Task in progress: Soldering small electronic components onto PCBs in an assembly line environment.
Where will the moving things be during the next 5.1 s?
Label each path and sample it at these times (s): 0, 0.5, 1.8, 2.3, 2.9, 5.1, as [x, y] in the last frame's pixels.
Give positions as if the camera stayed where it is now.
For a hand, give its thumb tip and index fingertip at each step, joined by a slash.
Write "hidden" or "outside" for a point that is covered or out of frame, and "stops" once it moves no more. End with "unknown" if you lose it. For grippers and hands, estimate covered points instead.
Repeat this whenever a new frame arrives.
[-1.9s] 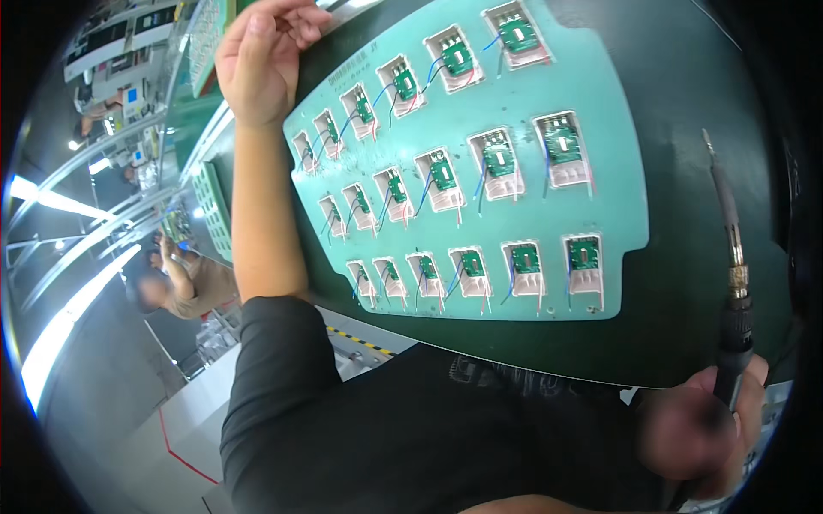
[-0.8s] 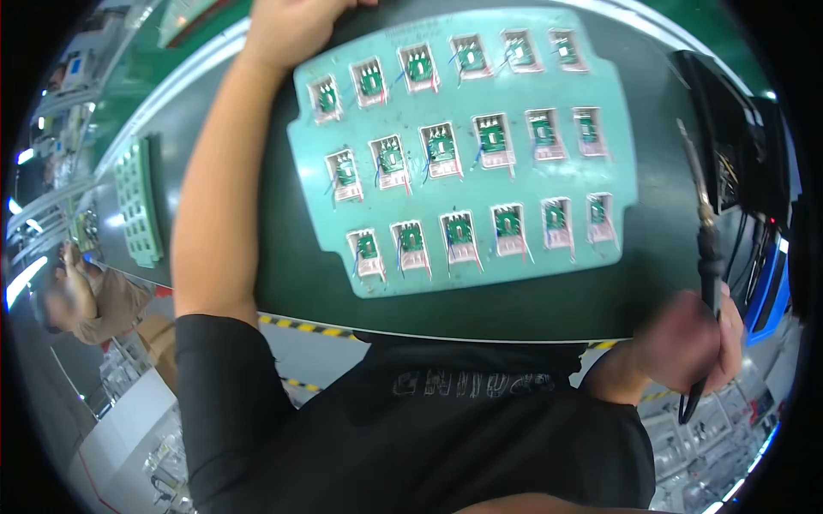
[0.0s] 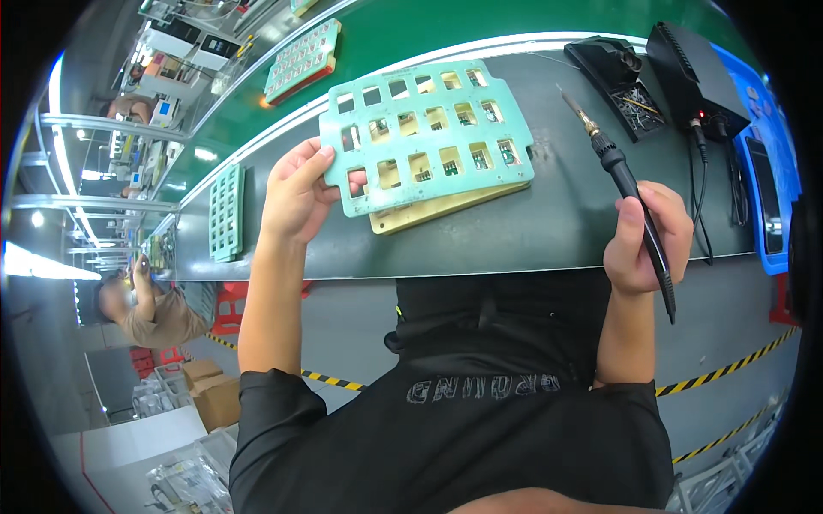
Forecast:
black soldering iron: [617, 170] [622, 160] [625, 167] [641, 200] [638, 195] hidden
mint green slotted cover plate: [424, 135] [238, 139] [218, 217] stops
cream tray of circuit boards: [447, 186] [447, 186] [427, 140] [453, 39] [456, 19] [456, 19]
left hand: [329, 147]/[344, 145] [211, 203]/[217, 187] [418, 242]/[345, 164] [436, 82]/[391, 25] [448, 86]/[444, 74] [331, 137]/[336, 130]
right hand: [627, 199]/[649, 189] [639, 193]/[656, 184] [640, 216]/[664, 203] [637, 239]/[664, 235] [637, 235]/[661, 231] unknown

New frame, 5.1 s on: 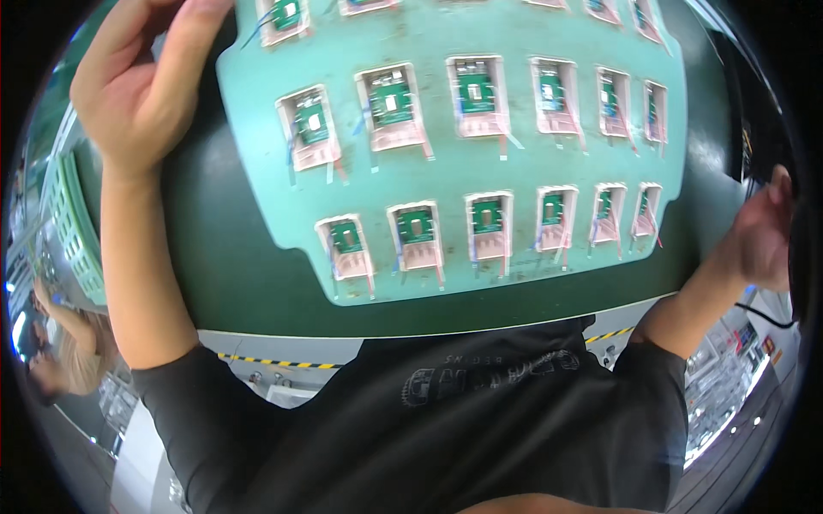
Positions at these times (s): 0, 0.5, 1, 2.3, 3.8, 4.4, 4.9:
green-covered fixture of circuit boards: [469, 116] [457, 82] [447, 102] [388, 104] [215, 89] [312, 74] [320, 87]
left hand: [193, 3]/outside [147, 20]/outside [171, 42]/outside [134, 41]/[150, 7] [142, 49]/[155, 19] [186, 14]/outside [170, 33]/outside

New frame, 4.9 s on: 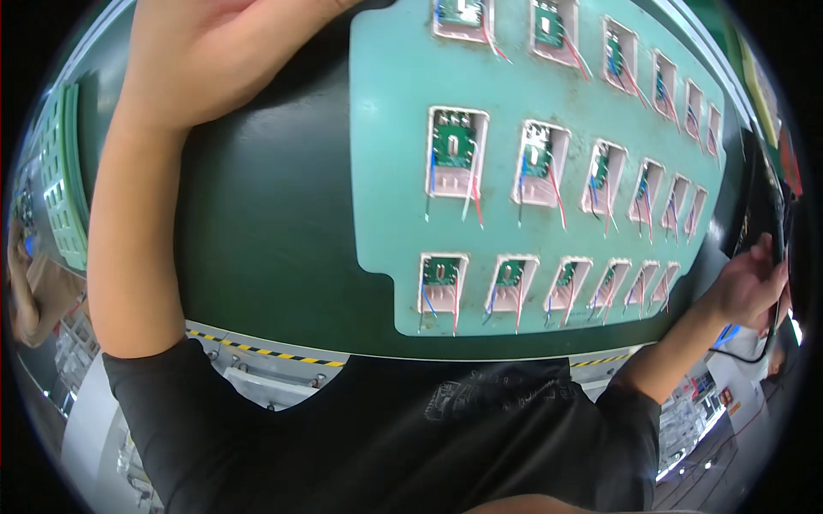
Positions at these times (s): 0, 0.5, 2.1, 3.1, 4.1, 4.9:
black soldering iron: [778, 225] hidden [582, 369] [603, 359] [659, 327] [644, 336]
green-covered fixture of circuit boards: [566, 167] [520, 184] hidden [515, 233] [541, 243] [536, 237]
left hand: outside [283, 179]/outside unknown

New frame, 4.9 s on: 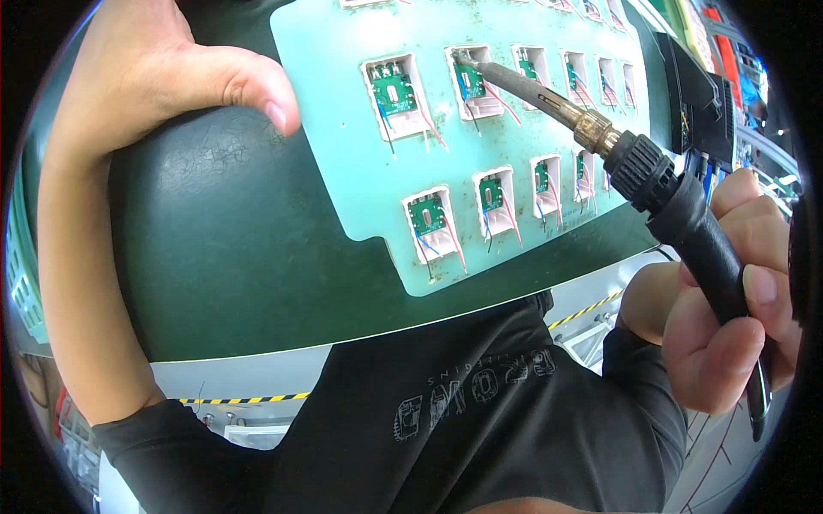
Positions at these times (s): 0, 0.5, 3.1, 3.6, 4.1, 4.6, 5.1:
black soldering iron: [653, 184] [677, 205] hidden hidden hidden [678, 216] [652, 197]
green-covered fixture of circuit boards: [502, 93] [498, 93] [461, 62] [461, 62] [461, 62] [508, 104] [485, 99]
left hand: [348, 166]/outside [367, 183]/outside [591, 426]/[627, 436] [581, 389]/[605, 391] unknown
right hand: [740, 370]/[766, 313] [743, 331]/[768, 253] unknown

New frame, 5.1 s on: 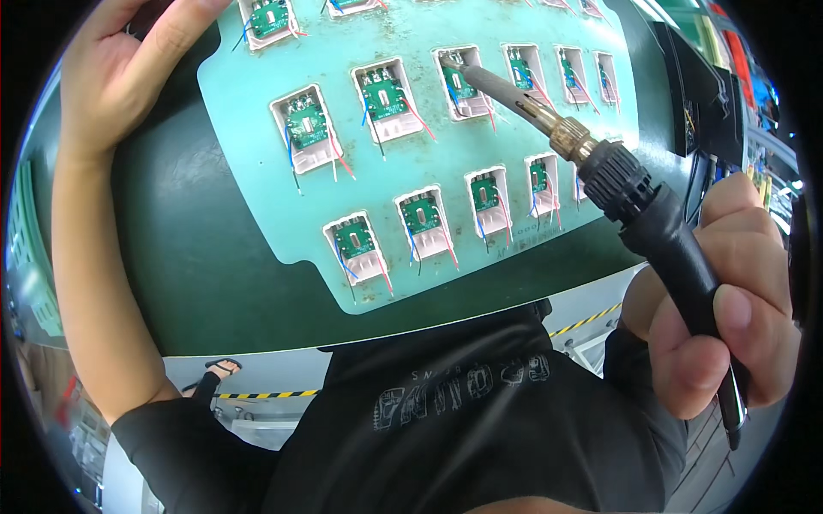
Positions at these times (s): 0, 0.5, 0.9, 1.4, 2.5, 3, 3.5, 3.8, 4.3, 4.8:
black soldering iron: [624, 190] [608, 190] [600, 196] [604, 184] [659, 214] [627, 201] [625, 196] [627, 193] [691, 208] [645, 202]
green-covered fixture of circuit boards: [457, 93] [449, 89] [444, 91] [440, 90] [437, 91] [466, 86] [474, 85] [472, 85] [471, 85] [451, 79]
left hand: outside [201, 1]/outside [196, 3]/outside outside outside outside [241, 20]/[242, 3] [240, 12]/outside outside outside
right hand: [695, 430]/[750, 371] [715, 406]/[750, 387] [740, 387]/[761, 380] [724, 384]/[749, 376] [728, 383]/[753, 341] [701, 399]/[734, 332] [703, 384]/[739, 317] [708, 377]/[743, 299] [761, 397]/[765, 372] [731, 398]/[767, 324]

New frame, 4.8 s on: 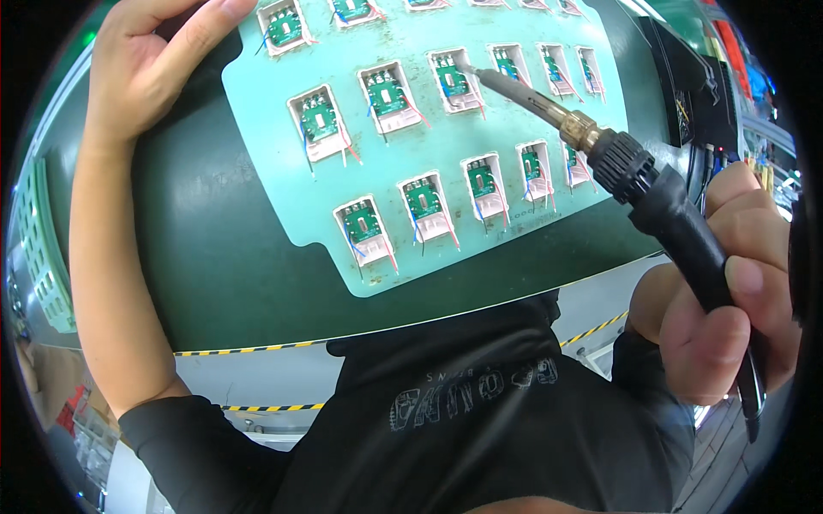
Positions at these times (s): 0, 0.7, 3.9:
black soldering iron: [630, 173] [614, 161] [685, 25]
green-covered fixture of circuit boards: [454, 90] [466, 93] [445, 118]
left hand: [231, 1]/outside outside outside
right hand: [741, 351]/[763, 268] [740, 387]/[758, 316] unknown

